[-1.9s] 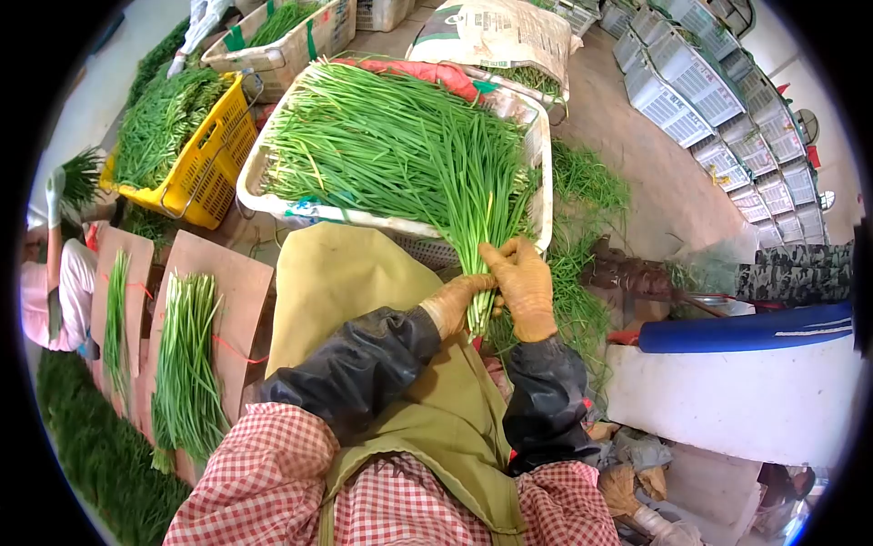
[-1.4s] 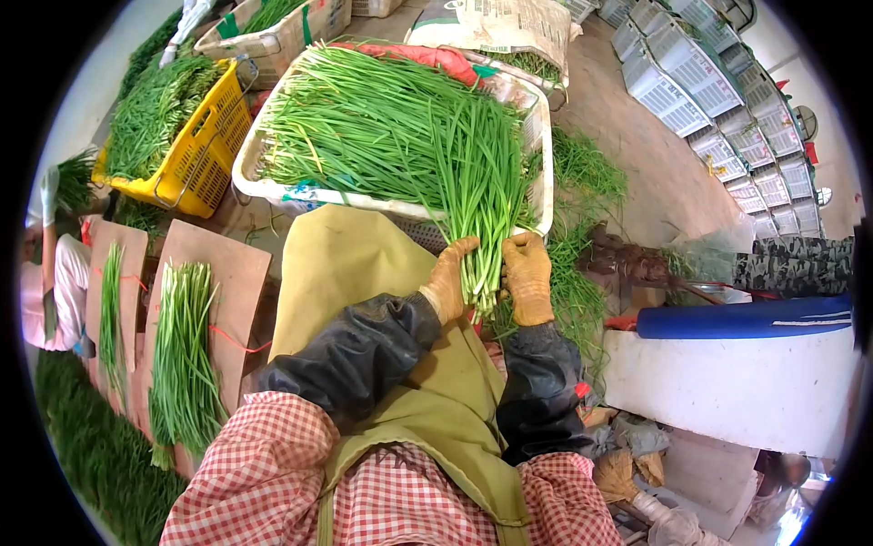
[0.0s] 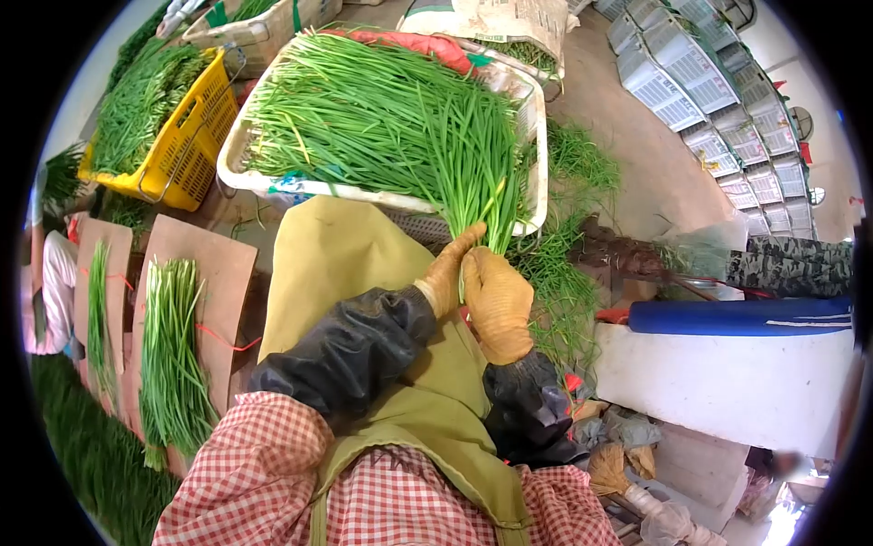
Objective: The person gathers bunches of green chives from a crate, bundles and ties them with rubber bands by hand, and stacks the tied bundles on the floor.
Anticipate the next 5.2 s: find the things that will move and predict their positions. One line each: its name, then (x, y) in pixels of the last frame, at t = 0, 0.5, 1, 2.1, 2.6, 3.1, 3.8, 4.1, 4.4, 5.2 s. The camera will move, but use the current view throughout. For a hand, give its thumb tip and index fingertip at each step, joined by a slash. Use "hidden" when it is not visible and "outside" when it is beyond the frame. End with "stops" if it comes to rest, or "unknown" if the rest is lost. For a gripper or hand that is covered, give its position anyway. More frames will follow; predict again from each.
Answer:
bunch of green chives: (477, 191) (481, 193) (484, 200) (490, 192) (443, 275) (425, 304) (433, 283) (427, 284) (415, 301) (397, 292)
left hand: (471, 220)/(496, 238) (473, 227)/(487, 231) (487, 237)/(498, 240) (491, 243)/(494, 261) (401, 375)/(417, 361) (347, 411)/(351, 426) (359, 405)/(365, 404) (359, 405)/(360, 407) (362, 412)/(375, 412) (393, 374)/(397, 383)
right hand: (468, 258)/(478, 258) (483, 256)/(494, 259) (473, 296)/(477, 297) (492, 242)/(475, 262) (495, 310)/(463, 305) (552, 372)/(538, 366) (629, 274)/(614, 265) (576, 245)/(566, 244) (649, 272)/(643, 259) (533, 443)/(522, 435)

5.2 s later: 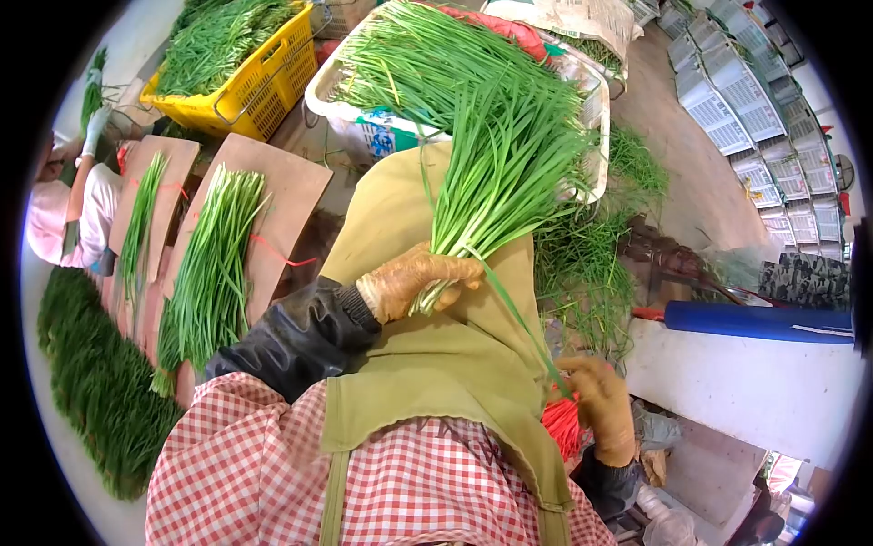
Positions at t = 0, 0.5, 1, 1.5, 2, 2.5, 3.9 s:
bunch of green chives: (491, 191) (489, 175) (567, 255) (571, 252) (669, 19) (477, 333) (512, 275)
left hand: (473, 267)/(471, 283) (495, 237)/(500, 241) (521, 313)/(516, 325) (497, 195)/(520, 211) unknown
right hand: (589, 369)/(576, 364) (554, 445)/(548, 432) (554, 375)/(589, 300) (551, 271)/(573, 237) (767, 190)/(736, 100) (565, 235)/(560, 234) (592, 193)/(585, 200)

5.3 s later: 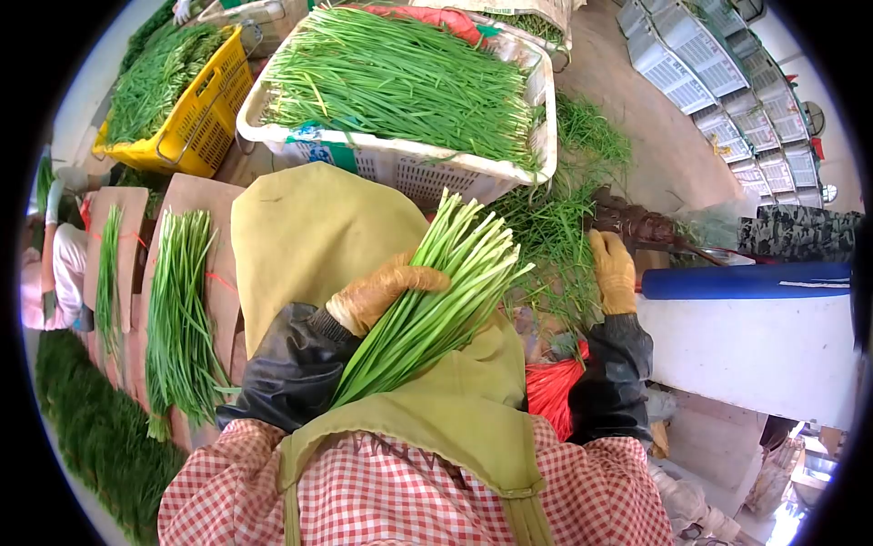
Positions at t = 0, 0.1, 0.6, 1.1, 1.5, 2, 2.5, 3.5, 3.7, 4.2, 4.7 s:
bunch of green chives: (426, 307) (422, 308) (401, 309) (412, 315) (412, 337) (397, 326) (369, 307) (380, 325) (372, 329) (365, 348) (641, 129)
left hand: (449, 277)/(467, 265) (440, 276)/(461, 268) (414, 272)/(439, 264) (438, 314)/(464, 284) (432, 345)/(462, 311) (404, 334)/(440, 299) (379, 277)/(428, 284) (414, 264)/(453, 301) (394, 236)/(433, 266) (397, 271)/(426, 279) (323, 288)/(364, 276)
right hand: (597, 239)/(602, 238) (567, 223)/(561, 220) (510, 228)/(504, 223) (472, 235)/(474, 239) (497, 224)/(487, 224) (561, 280)/(506, 267) (490, 151)/(427, 155) (422, 199)/(417, 166) (412, 193)/(397, 180) (383, 213)/(382, 223) (777, 78)/(780, 89)

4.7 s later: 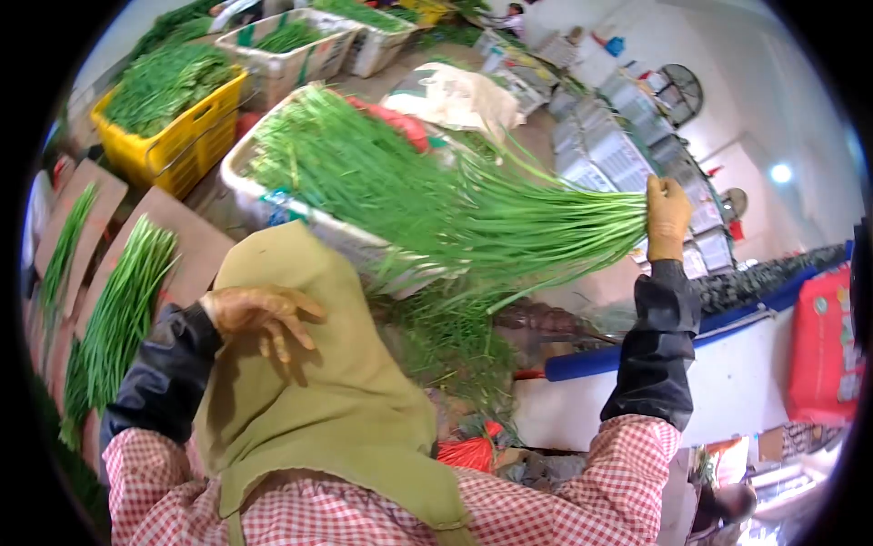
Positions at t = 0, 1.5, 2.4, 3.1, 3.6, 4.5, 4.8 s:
bunch of green chives: (539, 229) (159, 296) (212, 353) (235, 355) (251, 355) (104, 321) (126, 321)
left hand: (292, 310)/(319, 314) (163, 285)/(200, 282) (208, 340)/(255, 335) (250, 349)/(278, 354) (263, 360)/(290, 362) (118, 318)/(105, 279) (139, 319)/(123, 277)
right hand: (654, 173)/(658, 182) (459, 350)/(459, 343) (333, 209)/(339, 177) (261, 287)/(253, 273) (274, 296)/(274, 288) (210, 292)/(214, 291) (143, 286)/(152, 313)

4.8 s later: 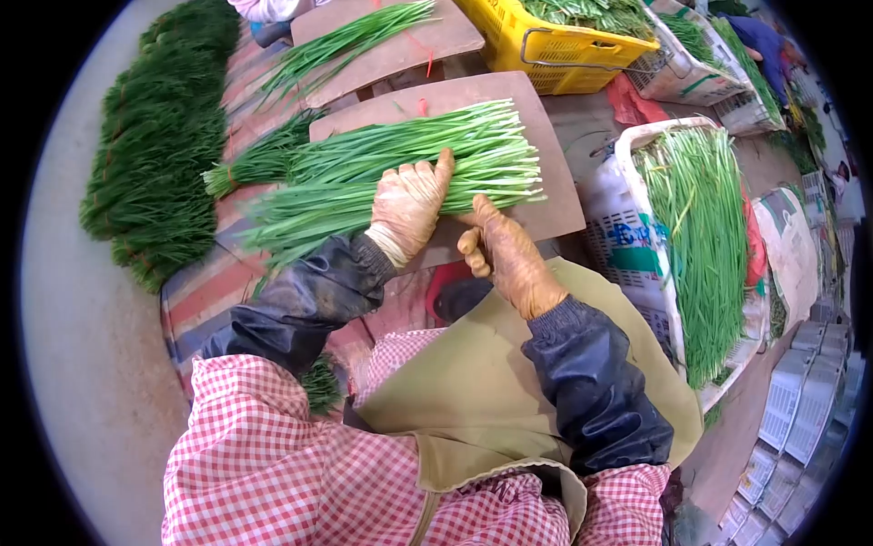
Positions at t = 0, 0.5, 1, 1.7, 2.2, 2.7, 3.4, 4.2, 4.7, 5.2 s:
bunch of green chives: (402, 188) (405, 155) (400, 165) (381, 165) (396, 173) (396, 173) (396, 173) (396, 173) (380, 159) (400, 181)
thick bundle of green chives: (396, 147) (398, 149) (400, 165) (381, 164) (396, 173) (396, 173) (396, 173) (396, 173) (380, 159) (400, 181)
red tie string: (480, 235) (480, 235) (473, 209) (395, 99) (414, 105) (426, 110) (431, 113) (438, 122) hidden hidden
left hand: (424, 204)/(441, 149) (446, 193)/(448, 109) (442, 178)/(417, 116) (440, 182)/(418, 125) (392, 77)/(403, 61) (424, 119)/(410, 116) (437, 120)/(427, 121) (437, 112)/(432, 113) (428, 115)/(425, 109) (459, 142)/(461, 119)
right hand: (475, 200)/(459, 231) (480, 151)/(468, 176) (491, 246)/(483, 242) (420, 113)/(425, 109) (437, 122)/(443, 126) (434, 116)/(444, 109) (436, 120)/(449, 125) (436, 119)/(448, 119) (435, 133)/(444, 107) (460, 159)/(443, 174)

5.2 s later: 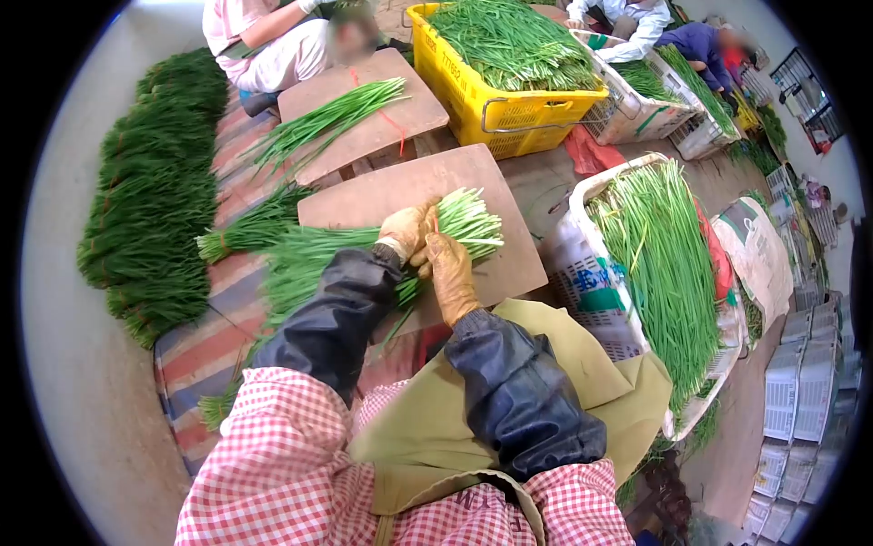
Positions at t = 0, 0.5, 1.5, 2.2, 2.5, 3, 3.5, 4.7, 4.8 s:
bunch of green chives: (382, 253) (369, 244) (376, 230) (532, 112) (462, 214) stops
thick bundle of green chives: (382, 253) (369, 244) (376, 230) (532, 112) (462, 214) stops
red tie string: hidden hidden hidden (446, 218) (416, 234) (415, 259) stops
left hand: (431, 214)/(431, 192) (427, 246)/(403, 201) (405, 236)/(413, 223) (422, 148)/(423, 151) (408, 215)/(401, 205) (397, 283)/(368, 223) (344, 208)/(332, 195) (412, 285)/(377, 216) (424, 279)/(389, 208)
right hand: (431, 231)/(418, 245) (415, 219)/(411, 238) (456, 200)/(475, 174) (490, 199)/(476, 192) (443, 242)/(428, 244) (442, 225)/(443, 200) (514, 178)/(515, 173) (550, 202)/(549, 206) (540, 202)/(540, 206)

